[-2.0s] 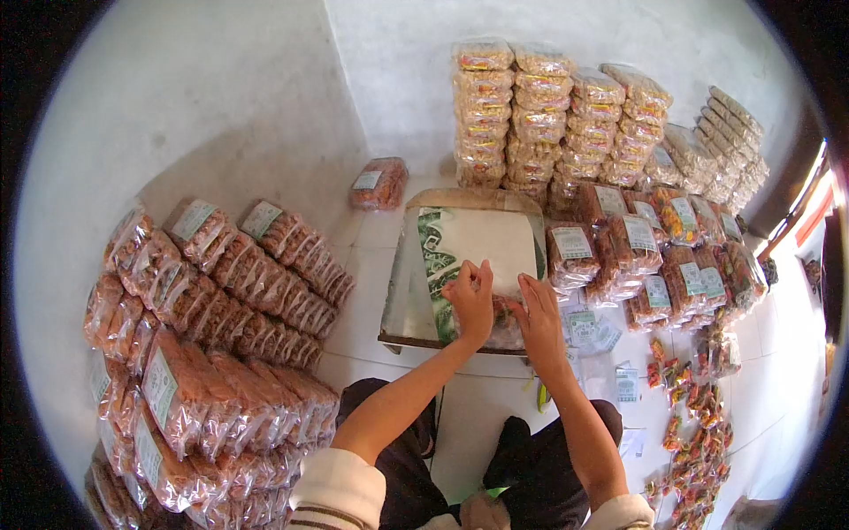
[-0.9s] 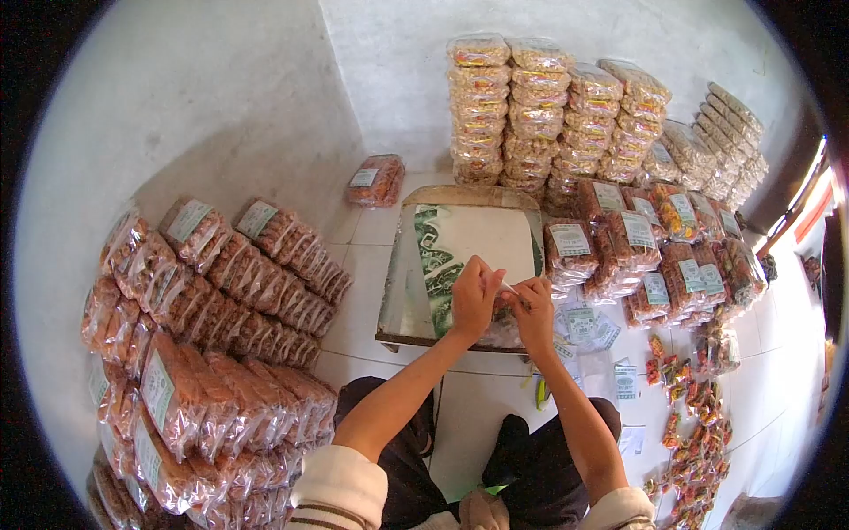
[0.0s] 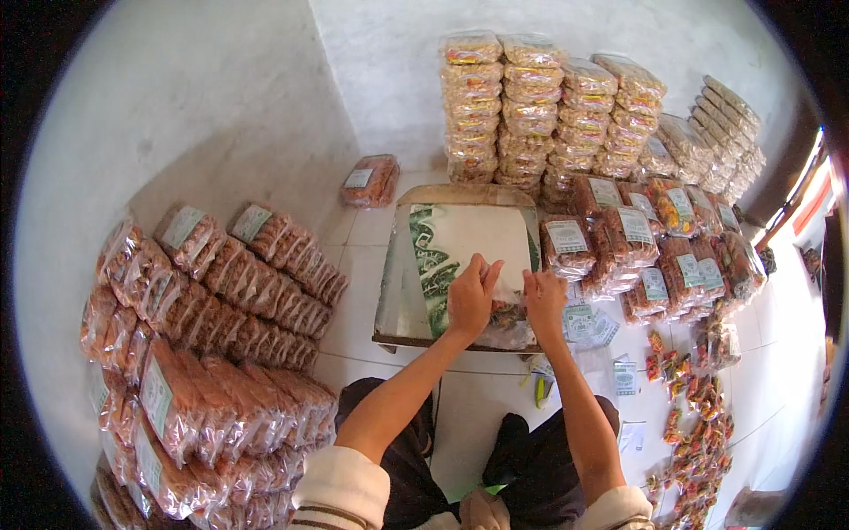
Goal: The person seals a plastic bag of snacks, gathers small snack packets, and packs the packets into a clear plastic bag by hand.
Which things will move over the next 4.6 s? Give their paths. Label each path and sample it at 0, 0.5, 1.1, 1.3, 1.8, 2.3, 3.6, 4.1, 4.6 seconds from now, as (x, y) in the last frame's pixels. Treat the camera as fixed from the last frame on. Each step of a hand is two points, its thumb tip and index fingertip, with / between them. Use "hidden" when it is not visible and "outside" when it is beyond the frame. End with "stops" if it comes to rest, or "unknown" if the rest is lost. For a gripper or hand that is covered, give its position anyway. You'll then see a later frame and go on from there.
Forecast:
labeled bag of colorful snacks: (503, 322) (495, 323) (493, 322) (492, 322) (484, 319) (490, 320) (486, 322) stops
left hand: (500, 263)/(483, 276) (491, 262)/(477, 275) (495, 268)/(482, 271) (492, 265)/(479, 267) (457, 262)/(447, 253) (495, 315)/(477, 277) (493, 288)/(486, 284) (479, 282)/(473, 279) (476, 283)/(471, 281)
right hand: (521, 278)/(530, 281) (495, 308)/(506, 294) (502, 293)/(506, 290) (500, 289)/(503, 282) (498, 285)/(498, 284) (502, 281)/(504, 285) (498, 269)/(502, 267) (499, 277)/(500, 269) (488, 282)/(492, 263)

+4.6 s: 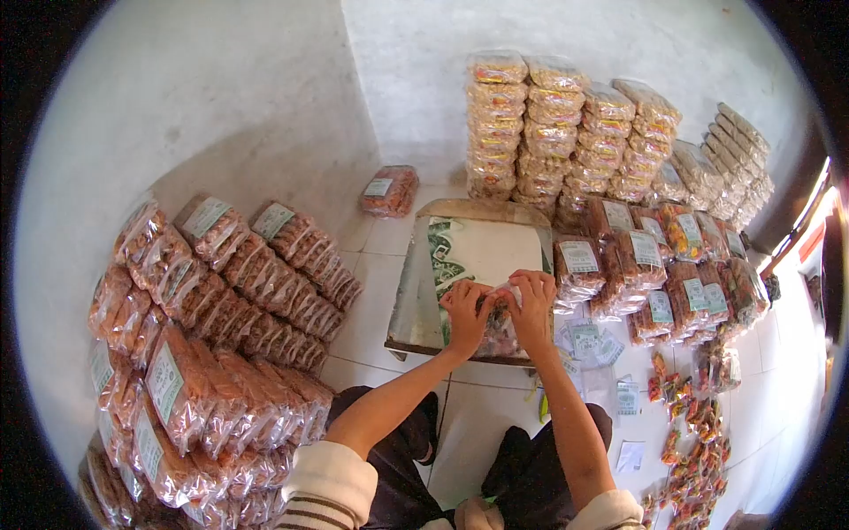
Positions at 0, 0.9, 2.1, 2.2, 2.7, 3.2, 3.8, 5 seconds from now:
left hand: (494, 295)/(489, 292) (492, 310)/(477, 291) (503, 315)/(495, 305) (504, 316)/(496, 307) (509, 322)/(494, 300) (502, 320)/(499, 310) (498, 319)/(503, 303) (497, 323)/(502, 312)
right hand: (506, 294)/(511, 277) (509, 286)/(512, 289) (514, 315)/(512, 306) (515, 315)/(513, 307) (512, 309)/(513, 311) (514, 309)/(516, 297) (522, 328)/(518, 310) (518, 328)/(513, 315)

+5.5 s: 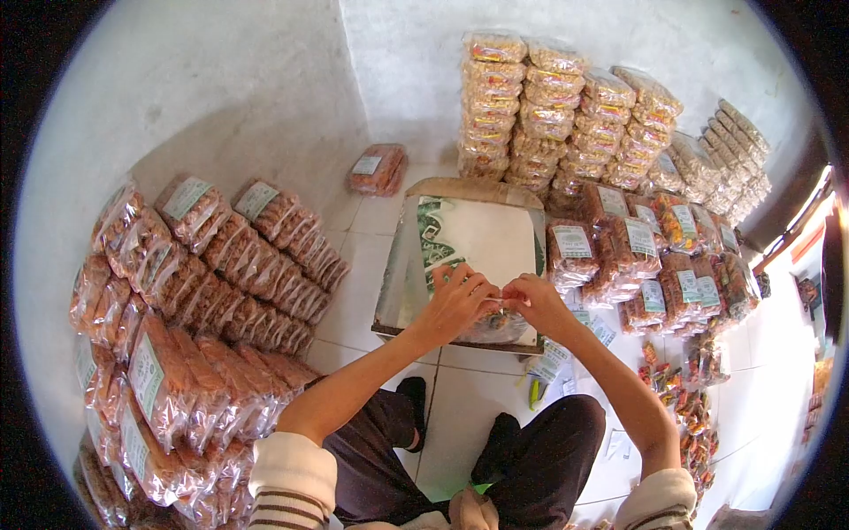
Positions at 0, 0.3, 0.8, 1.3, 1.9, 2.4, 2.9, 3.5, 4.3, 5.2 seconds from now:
labeled bag of colorful snacks: (496, 319) (497, 321) (492, 321) (495, 295) (497, 301) (493, 314) (493, 315) (500, 299) stops
lime green stapler: (535, 392) (535, 392) (535, 392) (535, 392) (535, 392) (535, 392) (535, 392) (535, 392) (538, 380) (512, 361)
left hand: (495, 308)/(494, 294) (497, 307)/(495, 294) (495, 304)/(493, 292) (495, 277)/(498, 262) (496, 280)/(496, 273) (498, 323)/(493, 313) (485, 354)/(488, 359) (505, 348)/(501, 347) stops
right hand: (507, 304)/(508, 296) (503, 308)/(506, 300) (501, 300)/(509, 297) (514, 273)/(513, 268) (510, 284)/(510, 273) (506, 322)/(506, 314) (502, 368)/(500, 367) (548, 379)/(557, 377) (549, 371)/(542, 368) (515, 344)/(507, 352)

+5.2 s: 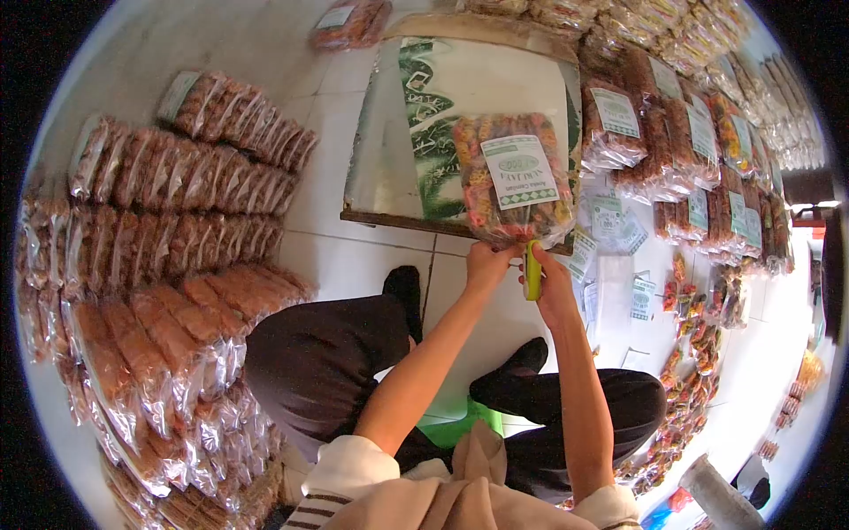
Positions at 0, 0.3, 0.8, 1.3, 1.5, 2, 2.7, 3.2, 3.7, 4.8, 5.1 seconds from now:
labeled bag of colorful snacks: (515, 176) (509, 175) (500, 176) (501, 174) (501, 175) (501, 179) (725, 329) (768, 412) (742, 341) (745, 306) (745, 306)
lime green stapler: (533, 270) (535, 269) (525, 270) (543, 292) (534, 287) (526, 288) stops
left hand: (520, 245)/(515, 237) (522, 246)/(518, 235) (513, 248)/(511, 259) (510, 240)/(505, 245) (509, 240)/(502, 246) (471, 242)/(432, 234) (712, 356)/(702, 300) (766, 424)/(778, 396) (749, 329)/(745, 311) (755, 305)/(764, 298) (749, 290)/(747, 284)
right hand: (539, 246)/(526, 254) (535, 241)/(528, 251) (527, 241)/(522, 245) (543, 280)/(543, 293) (531, 278)/(548, 293) (577, 175)/(578, 172) (755, 384)/(745, 334) (757, 456)/(765, 431) (745, 361)/(740, 362) (752, 328)/(750, 328) (733, 310)/(733, 308)

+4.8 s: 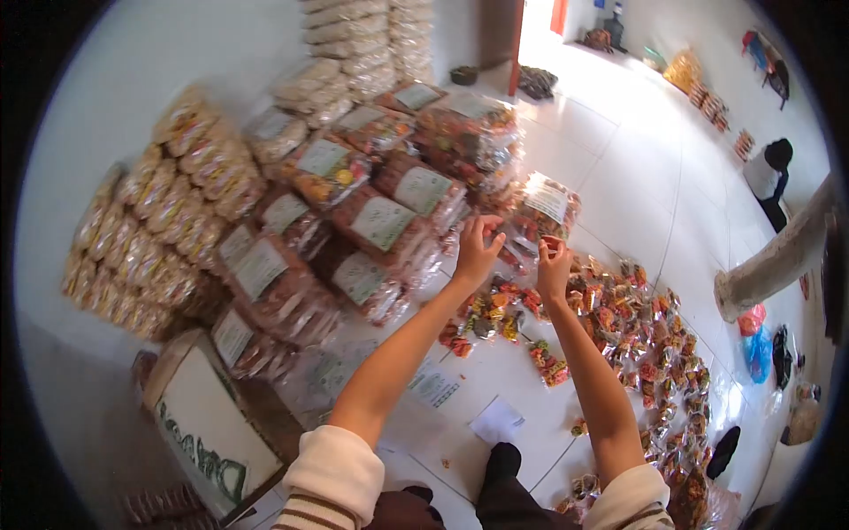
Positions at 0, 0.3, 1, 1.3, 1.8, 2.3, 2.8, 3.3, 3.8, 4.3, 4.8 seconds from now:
empty clear plastic bag: (399, 413) (399, 413) (399, 413) (389, 408) (403, 418) (322, 404) (278, 425) (345, 477) (355, 480) (313, 468) (257, 466)
left hand: (499, 237)/(496, 217) (405, 306)/(403, 299) (380, 428)/(376, 419) (399, 427)/(395, 416) (391, 386)/(386, 384) (217, 431)/(246, 426) (251, 461)/(232, 447) (300, 467)/(300, 459) (333, 472)/(301, 467) (277, 483)/(259, 473) (192, 479)/(192, 478)
right hand: (541, 242)/(546, 240) (449, 319)/(451, 313) (431, 421)/(433, 417) (415, 434)/(415, 419) (417, 384)/(419, 381) (398, 467)/(414, 382) (313, 470)/(307, 458) (333, 468)/(331, 463) (329, 474)/(334, 468) (302, 462)/(309, 458) (246, 463)/(230, 452)

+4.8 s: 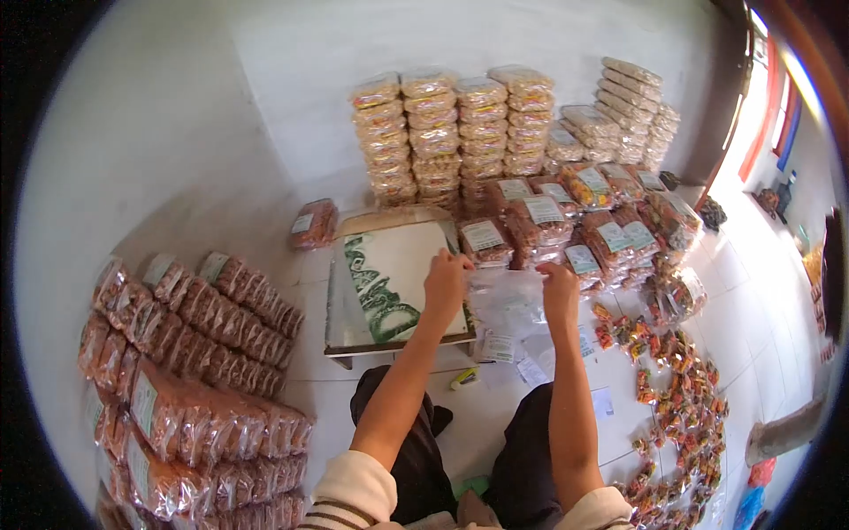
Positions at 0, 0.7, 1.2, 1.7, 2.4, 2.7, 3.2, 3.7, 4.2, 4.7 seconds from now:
empty clear plastic bag: (507, 299) (396, 274) (403, 291) (396, 287) stops
bunch of small colorful snack packets: (645, 386) (645, 386) (645, 386) (645, 386) (645, 386) (645, 386) (647, 391) (653, 333) (516, 294) (466, 294)
left hand: (464, 272)/(471, 269) (367, 293)/(380, 273) (388, 336)/(391, 317) (501, 268)/(495, 250) (603, 375)/(605, 374) (633, 381)/(641, 369) (647, 383)/(647, 368) (647, 316)/(651, 309) (517, 321)/(507, 249) (449, 309)/(437, 271)
right hand: (551, 277)/(541, 267) (454, 283)/(436, 270) (442, 320)/(430, 305) (520, 285)/(527, 267) (651, 423)/(650, 420) (648, 407)/(647, 413) (646, 395)/(647, 399) (671, 341)/(665, 337) (513, 307)/(536, 285) (459, 306)/(477, 276)

